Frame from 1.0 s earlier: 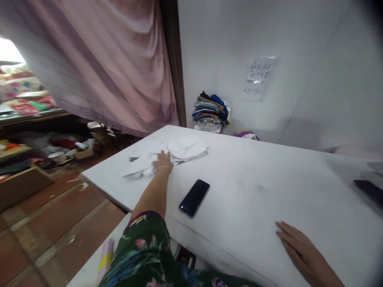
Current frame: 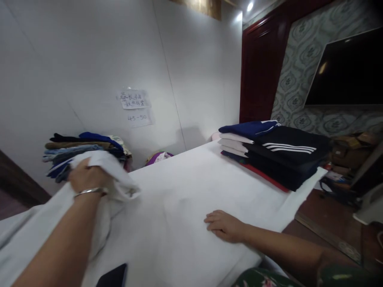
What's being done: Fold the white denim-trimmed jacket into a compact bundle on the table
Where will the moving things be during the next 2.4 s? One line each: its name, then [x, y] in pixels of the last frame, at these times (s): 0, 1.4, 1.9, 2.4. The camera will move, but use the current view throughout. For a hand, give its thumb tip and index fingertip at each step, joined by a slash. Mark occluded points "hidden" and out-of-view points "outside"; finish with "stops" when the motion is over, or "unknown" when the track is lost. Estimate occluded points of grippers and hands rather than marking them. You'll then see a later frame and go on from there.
white denim-trimmed jacket: [81, 199] [198, 200] [193, 194] [204, 203]
left hand: [117, 159]/[115, 148] [157, 202]/[153, 192] [117, 176]/[121, 177] unknown
right hand: [214, 232]/[206, 234] [233, 193]/[227, 185] [239, 194]/[236, 186] [262, 194]/[254, 188]

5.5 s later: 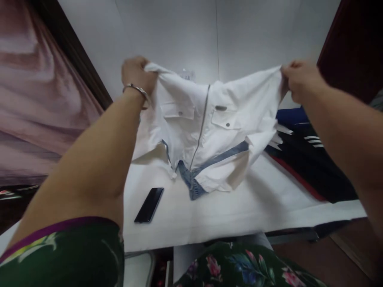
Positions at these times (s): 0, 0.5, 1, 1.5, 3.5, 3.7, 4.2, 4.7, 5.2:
white denim-trimmed jacket: [205, 128] [211, 140] [216, 150] [210, 168] [215, 176] [215, 177] [214, 177] [214, 177] [214, 173]

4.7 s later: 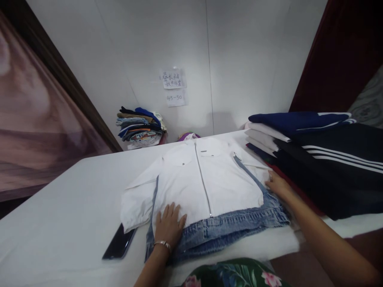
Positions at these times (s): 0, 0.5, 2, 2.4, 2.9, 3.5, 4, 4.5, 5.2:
white denim-trimmed jacket: [205, 190] [205, 190] [205, 189] [193, 192] [191, 196] [195, 187] [192, 186] [193, 190] [192, 198]
left hand: [183, 216]/[179, 206] [187, 209]/[187, 201] [194, 93]/[200, 92] [155, 131]/[161, 129] [165, 162]/[163, 163] [206, 143]/[203, 144] [203, 143]/[201, 140] [210, 151]/[207, 148] [176, 180]/[168, 171]
right hand: [267, 181]/[268, 171] [256, 139]/[251, 131] [231, 205]/[220, 202] [216, 214]/[210, 211] [217, 199]/[215, 189] stops

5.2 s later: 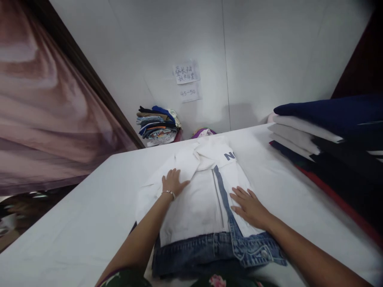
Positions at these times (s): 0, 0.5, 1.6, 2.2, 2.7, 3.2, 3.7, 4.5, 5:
white denim-trimmed jacket: [203, 201] [202, 202] [206, 196] [206, 195] [206, 193] [209, 196] [208, 199] [205, 194] [204, 197]
left hand: [187, 181]/[180, 171] [159, 175]/[161, 170] [260, 236]/[258, 217] [260, 238]/[259, 215] [253, 247]/[256, 209] unknown

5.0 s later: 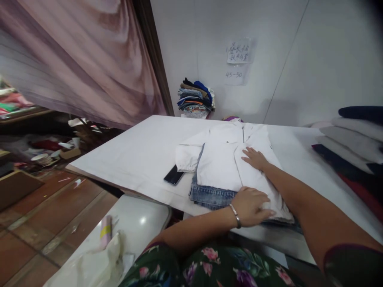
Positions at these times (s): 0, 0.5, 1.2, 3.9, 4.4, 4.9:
white denim-trimmed jacket: [232, 166] [231, 166] [234, 167] [246, 128] [250, 84] [257, 129]
left hand: [277, 216]/[272, 204] [290, 237]/[290, 208] [289, 231]/[288, 204] [204, 98]/[200, 81] [207, 50]/[200, 37] [199, 116]/[197, 113]
right hand: [242, 158]/[242, 152] [277, 157]/[283, 154] [291, 200]/[289, 188] [336, 148]/[346, 140] [355, 79]/[362, 64] [328, 140]/[355, 127]

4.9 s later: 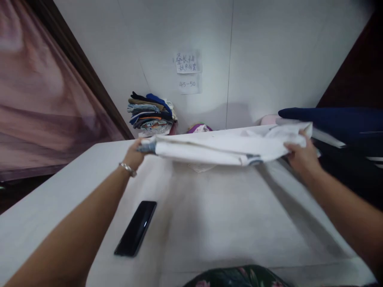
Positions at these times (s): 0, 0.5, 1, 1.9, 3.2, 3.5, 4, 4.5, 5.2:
white denim-trimmed jacket: [221, 149] [227, 185] [222, 184] [218, 181] [227, 185] [226, 185] [227, 184] [228, 185] [223, 183]
left hand: [152, 147]/[150, 143] [155, 204]/[159, 199] [143, 212]/[157, 201] [189, 200]/[186, 187] [189, 202]/[187, 190] [166, 196]/[161, 191] [158, 198]/[152, 193] [169, 190]/[164, 181] [194, 186]/[188, 176]
right hand: [283, 147]/[297, 130] [294, 205]/[306, 189] unknown

